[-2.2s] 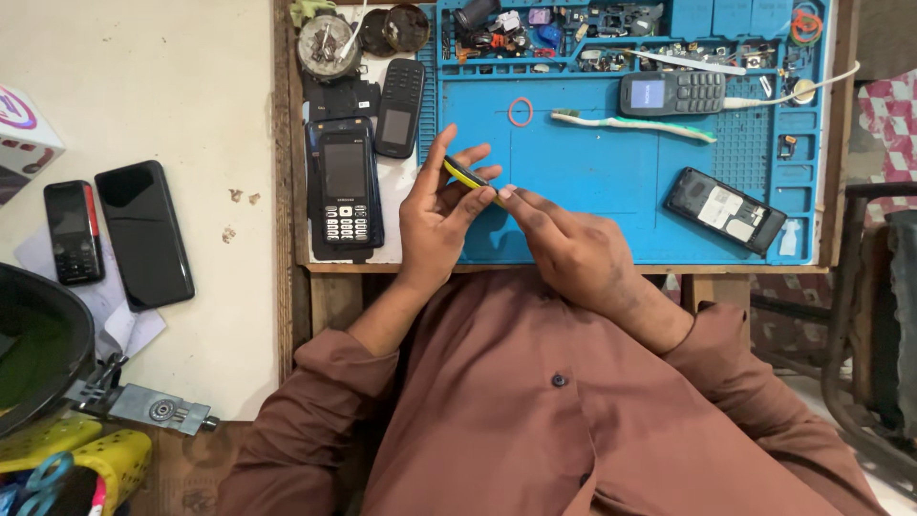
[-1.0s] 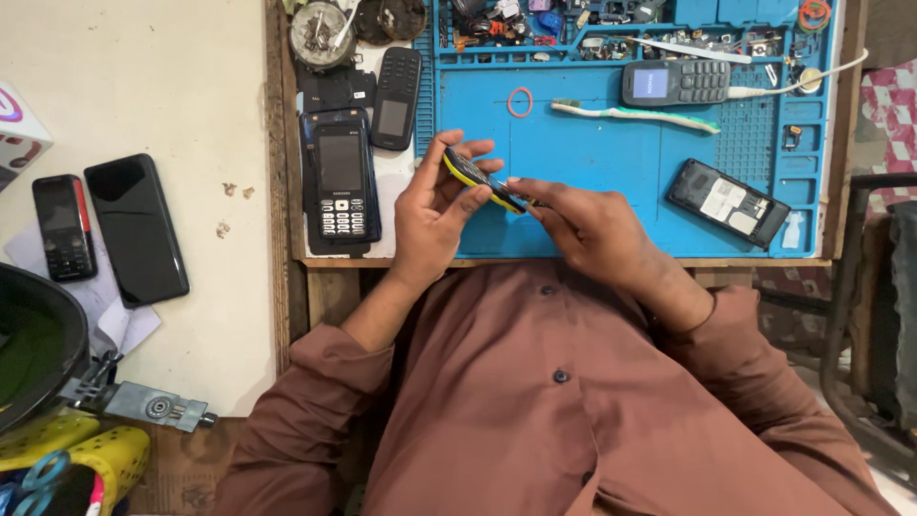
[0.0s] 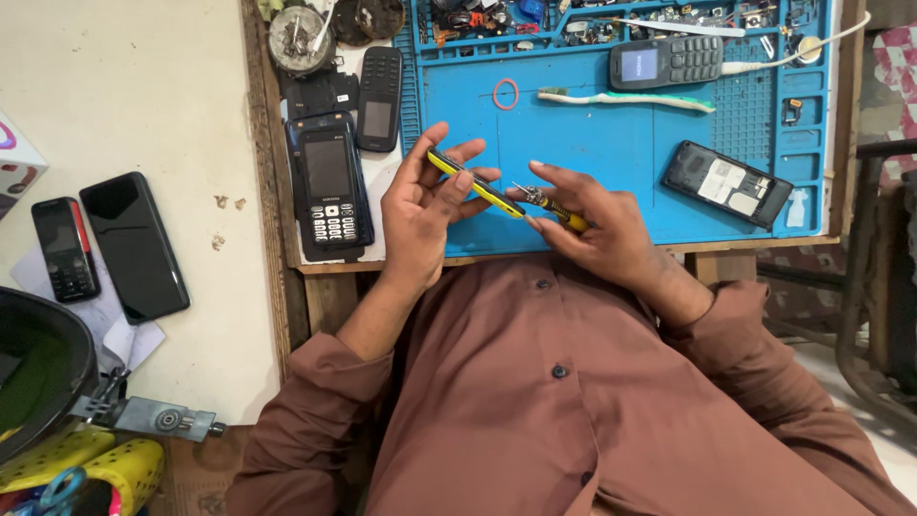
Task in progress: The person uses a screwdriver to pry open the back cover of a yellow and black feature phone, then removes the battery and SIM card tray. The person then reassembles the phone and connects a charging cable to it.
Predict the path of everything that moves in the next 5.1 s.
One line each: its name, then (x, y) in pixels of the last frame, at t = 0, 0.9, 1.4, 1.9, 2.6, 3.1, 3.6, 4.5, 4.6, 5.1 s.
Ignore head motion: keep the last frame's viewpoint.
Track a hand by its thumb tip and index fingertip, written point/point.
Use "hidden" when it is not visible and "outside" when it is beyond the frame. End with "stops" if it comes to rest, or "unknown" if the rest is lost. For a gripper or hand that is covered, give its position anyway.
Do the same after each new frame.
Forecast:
yellow and black feature phone: (477, 185) (477, 154) (492, 156) (499, 151) (521, 149) (502, 159) (491, 158) (493, 122) stops
yellow and black screwdriver: (562, 214) (565, 192) (566, 187) (567, 195) (569, 203) (571, 204) (562, 202) (557, 177) (555, 178) (552, 186)
left hand: (465, 176)/(445, 129) (483, 161)/(456, 98) (497, 158)/(471, 98) (508, 161)/(473, 90) (521, 189)/(488, 104) (530, 203)/(524, 147) (517, 186)/(489, 125) (523, 160)/(484, 71) (521, 161)/(488, 75) (515, 167)/(480, 80)
right hand: (536, 222)/(537, 163) (533, 204)/(534, 141) (531, 200)/(536, 133) (536, 216)/(547, 142) (549, 209)/(558, 145) (552, 207)/(540, 161) (532, 221)/(535, 147) (532, 186)/(545, 114) (531, 185)/(545, 118) (533, 187)/(547, 131)

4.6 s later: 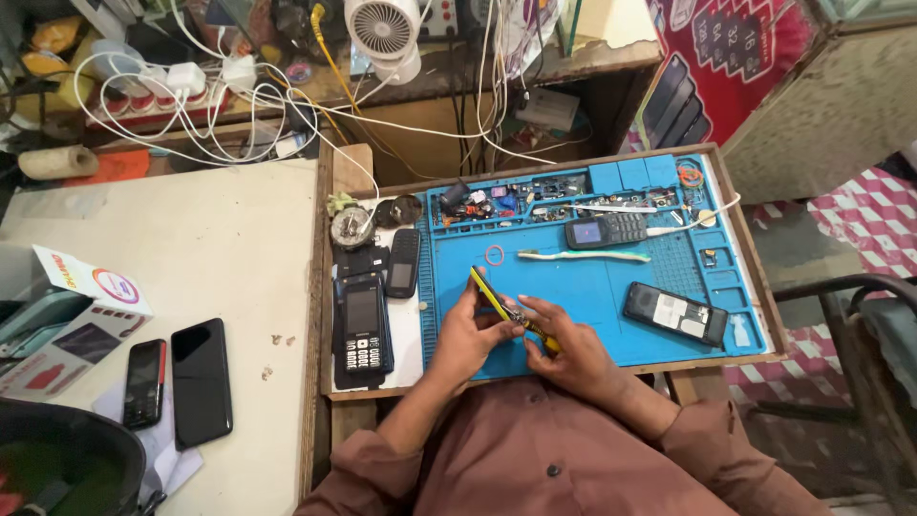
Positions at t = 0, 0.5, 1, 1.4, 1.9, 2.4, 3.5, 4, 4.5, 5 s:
yellow and black feature phone: (493, 298) (492, 302) (494, 306) (488, 293) (476, 280) (474, 286) (485, 293) (484, 293) (484, 293) (483, 308)
yellow and black screwdriver: (543, 337) (540, 342) (538, 347) (542, 337) (560, 319) (559, 339) (561, 337) (551, 332) stops
left hand: (516, 325)/(489, 270) (512, 330)/(484, 273) (516, 332)/(482, 271) (513, 320)/(488, 268) (500, 301)/(477, 254) (482, 298)/(479, 267) (504, 302)/(487, 280) (505, 306)/(483, 278) (500, 303)/(486, 278) (509, 317)/(482, 292)
right hand: (527, 343)/(528, 294) (527, 345)/(529, 302) (526, 343)/(527, 310) (525, 339)/(530, 292) (543, 319)/(534, 289) (541, 338)/(531, 310) (544, 334)/(535, 306) (546, 339)/(534, 307) stops

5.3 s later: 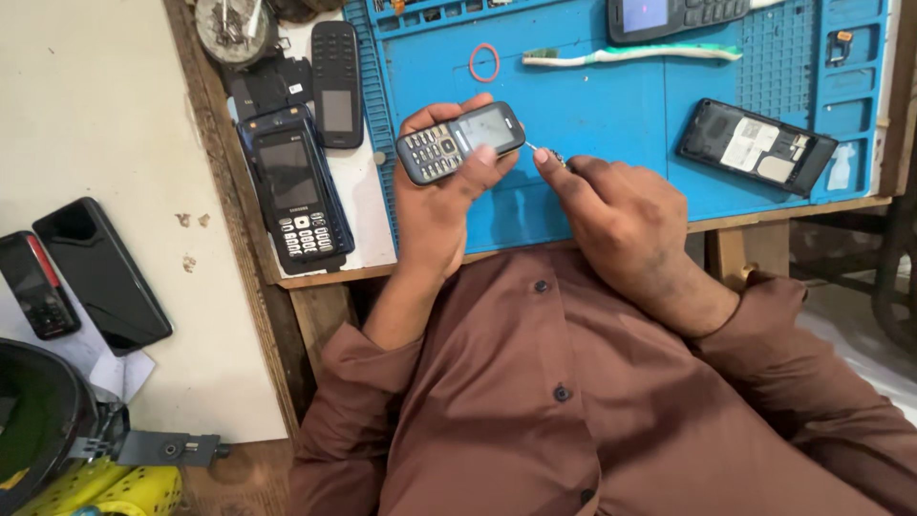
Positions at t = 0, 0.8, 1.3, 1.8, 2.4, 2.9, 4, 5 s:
yellow and black feature phone: (460, 142) (463, 148) (475, 152) (489, 167) (483, 172) (487, 174) (479, 163) (472, 140)
yellow and black screwdriver: (566, 168) (598, 184) (609, 178) (619, 170) (605, 180) (594, 190) (588, 204) (591, 185)
left hand: (484, 148)/(457, 112) (467, 149)/(445, 109) (479, 159)/(449, 136) (516, 194)/(485, 127) (506, 195)/(497, 113) (523, 197)/(506, 130) (521, 188)/(499, 107) (514, 168)/(490, 85)
right hand: (568, 183)/(538, 155) (563, 182)/(554, 145) (575, 180)/(571, 146) (588, 177)/(577, 144) (579, 187)/(562, 156) (566, 193)/(550, 165) (557, 202)/(542, 173) (557, 185)/(544, 153)

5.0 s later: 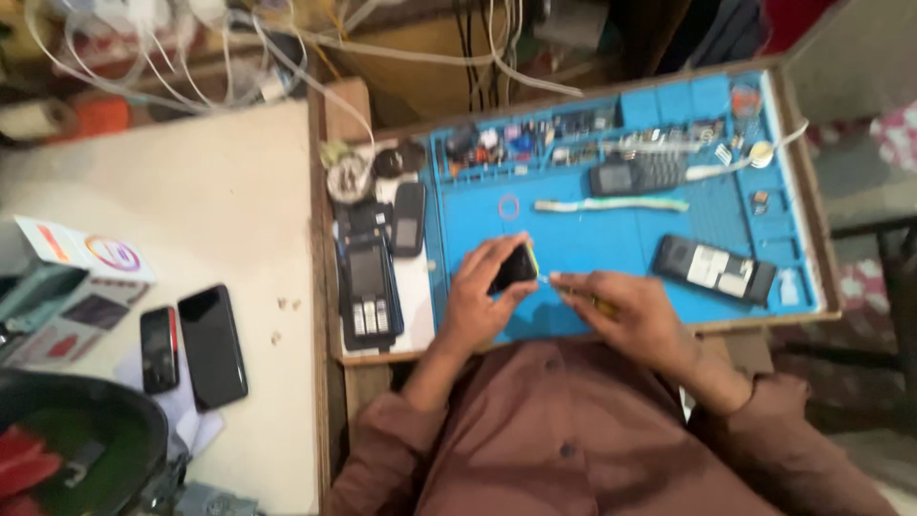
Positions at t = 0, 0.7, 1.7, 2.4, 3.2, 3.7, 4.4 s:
yellow and black feature phone: (509, 268) (511, 264) (511, 264) (512, 261) (517, 283) (524, 286) (526, 284)
yellow and black screwdriver: (593, 301) (594, 289) (586, 282) (585, 280) (576, 299) (594, 303) (585, 296)
left hand: (538, 287)/(521, 236) (536, 269)/(512, 225) (532, 270)/(512, 227) (534, 267)/(516, 220) (539, 297)/(523, 249) (544, 314)/(537, 259) (548, 307)/(537, 257)
right hand: (569, 301)/(558, 278) (566, 285)/(557, 262) (563, 281)/(553, 262) (562, 275)/(554, 255) (563, 299)/(552, 276) (569, 300)/(560, 278) (570, 296)/(561, 274)

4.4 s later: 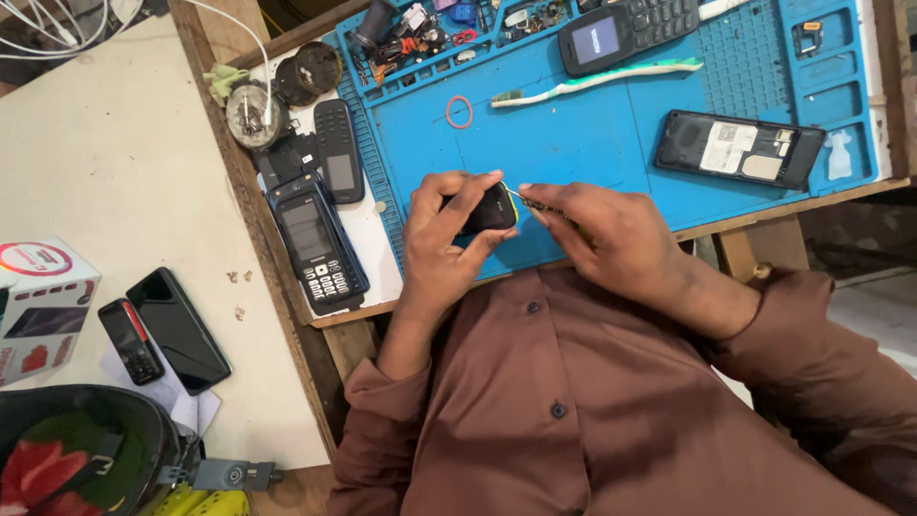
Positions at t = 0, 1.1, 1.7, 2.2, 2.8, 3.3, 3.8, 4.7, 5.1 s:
yellow and black screwdriver: (559, 216) (560, 230) (559, 226) (560, 224) (573, 219) (574, 221) (576, 222) (575, 221) (551, 195)
right hand: (540, 219)/(525, 193) (534, 221)/(527, 189) (535, 223)/(524, 192) (533, 220)/(522, 194) (542, 221)/(525, 193) (542, 222)/(523, 196) (543, 220)/(526, 195) (545, 219)/(528, 193) (548, 202)/(527, 168)

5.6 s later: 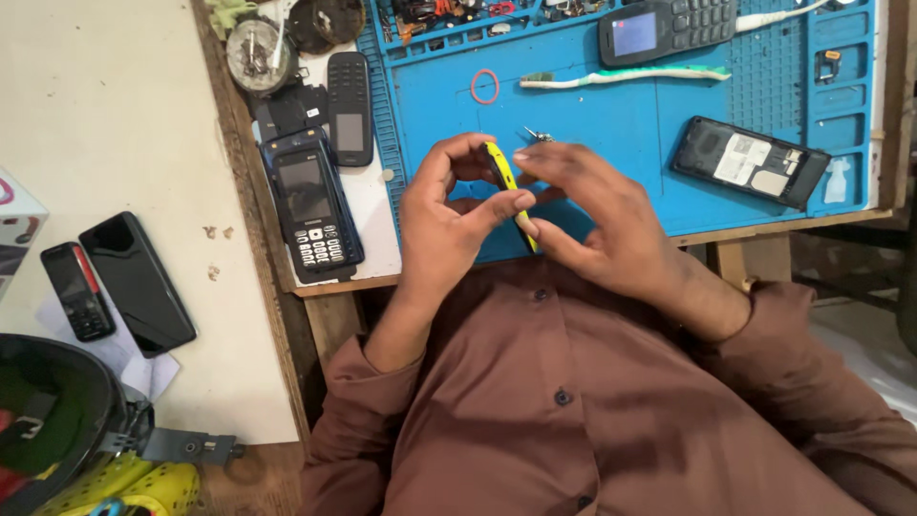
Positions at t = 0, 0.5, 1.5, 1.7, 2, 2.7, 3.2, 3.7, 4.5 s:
yellow and black feature phone: (512, 193) (519, 193) (527, 183) (526, 182) (533, 182) (548, 204) (551, 205) (540, 193) (537, 208)
left hand: (525, 195)/(490, 141) (539, 200)/(505, 122) (544, 202)/(515, 125) (544, 201)/(518, 124) (547, 214)/(524, 131) (537, 224)/(541, 174) (539, 228)/(537, 174) (543, 223)/(559, 187) (528, 236)/(531, 193)
right hand: (533, 225)/(525, 159) (534, 224)/(524, 160) (542, 225)/(537, 150) (540, 225)/(537, 150) (547, 227)/(544, 149) (546, 236)/(549, 162) (555, 230)/(550, 162) (563, 247)/(551, 148) (567, 241)/(553, 190)

